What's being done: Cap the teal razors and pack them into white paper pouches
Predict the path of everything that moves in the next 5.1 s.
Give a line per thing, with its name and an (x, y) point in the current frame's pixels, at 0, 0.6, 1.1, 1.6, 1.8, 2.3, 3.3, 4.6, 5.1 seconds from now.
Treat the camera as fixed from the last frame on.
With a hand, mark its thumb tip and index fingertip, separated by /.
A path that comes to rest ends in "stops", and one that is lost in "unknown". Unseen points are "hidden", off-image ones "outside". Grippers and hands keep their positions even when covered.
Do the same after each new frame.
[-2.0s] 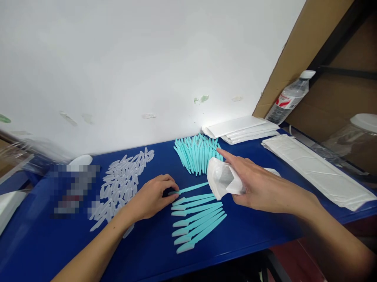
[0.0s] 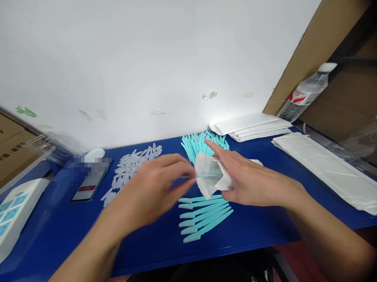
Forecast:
white paper pouch: (213, 175) (216, 171) (208, 172) (213, 172) (216, 171) (215, 172) (214, 172) (213, 177) (221, 178)
teal razor: (201, 198) (197, 196) (194, 170) hidden hidden hidden hidden hidden hidden
teal razor: (203, 203) (203, 203) (203, 203) (203, 200) (194, 193) (178, 176) hidden hidden hidden
teal razor: (204, 210) (204, 210) (204, 210) (204, 210) (204, 210) (204, 210) (174, 176) hidden hidden
teal razor: (204, 215) (204, 215) (204, 215) (204, 215) (204, 215) (204, 215) (204, 215) (197, 181) hidden
left hand: (189, 178)/(191, 179) (182, 191)/(183, 194) (171, 176)/(175, 174) (181, 202)/(184, 203) (180, 198)/(184, 199) (151, 188)/(159, 179) (162, 186)/(166, 180) (167, 196)/(184, 189) (188, 227)/(195, 220)

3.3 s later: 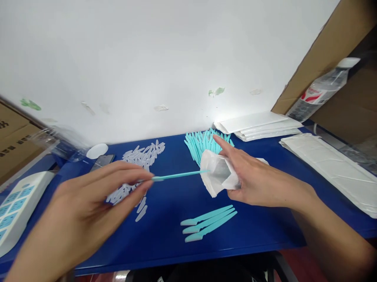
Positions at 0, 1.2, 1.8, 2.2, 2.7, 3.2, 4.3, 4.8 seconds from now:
white paper pouch: (219, 172) (217, 178) (227, 178) (226, 178) (228, 178) (221, 179) (254, 104) (261, 104)
teal razor: (207, 215) (202, 181) hidden hidden hidden hidden hidden hidden
teal razor: (211, 227) (211, 227) (211, 227) (211, 227) (212, 227) (177, 202) hidden hidden
left hand: (165, 185)/(169, 180) (171, 196)/(188, 190) (190, 226)/(197, 220) unknown
right hand: (229, 189)/(214, 136) (228, 192)/(209, 141) (237, 192)/(217, 139) (236, 192)/(213, 143) (234, 194)/(219, 135) (231, 193)/(210, 144) (271, 108)/(263, 99) (276, 113)/(267, 106)

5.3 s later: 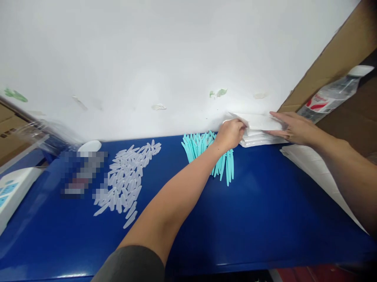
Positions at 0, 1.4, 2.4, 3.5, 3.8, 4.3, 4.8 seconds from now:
white paper pouch: (257, 121) (264, 123) stops
teal razor: hidden hidden (194, 174) (198, 187) (198, 182) (196, 186) (194, 193)
translucent razor cap: hidden hidden hidden (172, 188) (178, 180) (186, 185) (182, 194)
left hand: (244, 127)/(251, 129) (167, 186)/(166, 186) (197, 174)/(197, 183) (168, 189)/(171, 193) (174, 177)/(176, 181) (182, 184)/(186, 187) (178, 193)/(182, 197)
right hand: (270, 125)/(270, 117) (190, 197)/(202, 205) (187, 176)/(189, 178) (199, 186)/(202, 197) (200, 179)/(203, 193) (198, 183)/(200, 197) (203, 192)/(205, 199)

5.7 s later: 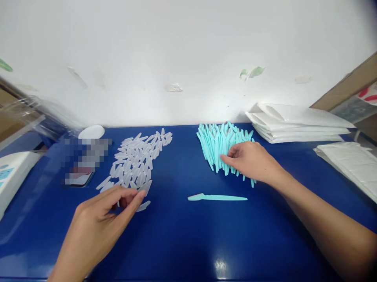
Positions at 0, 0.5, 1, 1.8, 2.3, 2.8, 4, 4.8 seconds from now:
teal razor: hidden hidden (216, 167) (219, 173) (219, 174) (221, 170) (222, 176) (215, 194)
translucent razor cap: (143, 206) (143, 208) (157, 211) (188, 172) (196, 176) (181, 166) (199, 179) (196, 195)
left hand: (143, 199)/(139, 201) (140, 217)/(144, 209) (154, 216)/(154, 220) (184, 170)/(186, 172) (194, 180)/(206, 175) (176, 163)/(178, 168) (199, 176)/(197, 192) (197, 197)/(202, 194)
right hand: (223, 157)/(233, 165) (230, 158)/(236, 164) (229, 178)/(234, 183) (230, 176)/(234, 182) (231, 177)/(233, 185) (235, 169)/(239, 180) (229, 179)/(231, 186) (227, 194)/(227, 201)

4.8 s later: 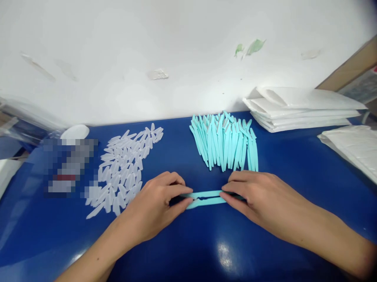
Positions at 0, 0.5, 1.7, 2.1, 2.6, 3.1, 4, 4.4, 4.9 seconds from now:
teal razor: hidden hidden (222, 159) (218, 160) (218, 158) (208, 162) (211, 162) (213, 162) (206, 166)
translucent razor cap: hidden hidden (176, 161) (173, 157) (174, 165) (198, 172) (179, 166) (175, 159) (195, 169)
left hand: (191, 198)/(197, 193) (144, 177)/(147, 168) (176, 164)/(181, 152) (173, 161)/(179, 151) (175, 161)/(184, 159) (199, 172)/(202, 172) (183, 164)/(184, 158) (177, 158)/(182, 154) (199, 173)/(207, 170)
right hand: (224, 193)/(224, 198) (218, 160)/(225, 160) (223, 169)/(231, 171) (225, 160)/(230, 171) (222, 159)/(225, 173) (198, 176)/(216, 185) (208, 164)/(210, 176) (211, 169)/(215, 178) (195, 175)/(189, 181)

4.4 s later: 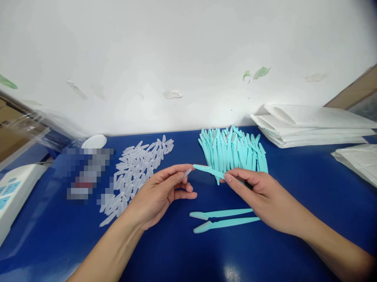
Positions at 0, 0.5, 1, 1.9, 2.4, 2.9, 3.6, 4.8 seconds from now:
teal razor: (224, 176) (217, 181) (219, 180) (222, 179) (221, 181) (220, 185) (219, 217) (228, 225)
translucent razor cap: (187, 172) (206, 183) (205, 179) (186, 168) (189, 172) (199, 180) hidden (199, 218)
left hand: (189, 172)/(193, 167) (210, 187)/(217, 184) (206, 185)/(212, 183) (186, 162)/(183, 170) (188, 164)/(184, 171) (200, 177)/(197, 181) (205, 219)/(209, 218) (163, 197)/(167, 202)
right hand: (222, 184)/(226, 193) (207, 189)/(200, 195) (209, 186)/(213, 202) (223, 179)/(225, 198) (222, 178)/(225, 198) (218, 184)/(234, 201) (229, 217)/(229, 226) (235, 185)/(242, 189)

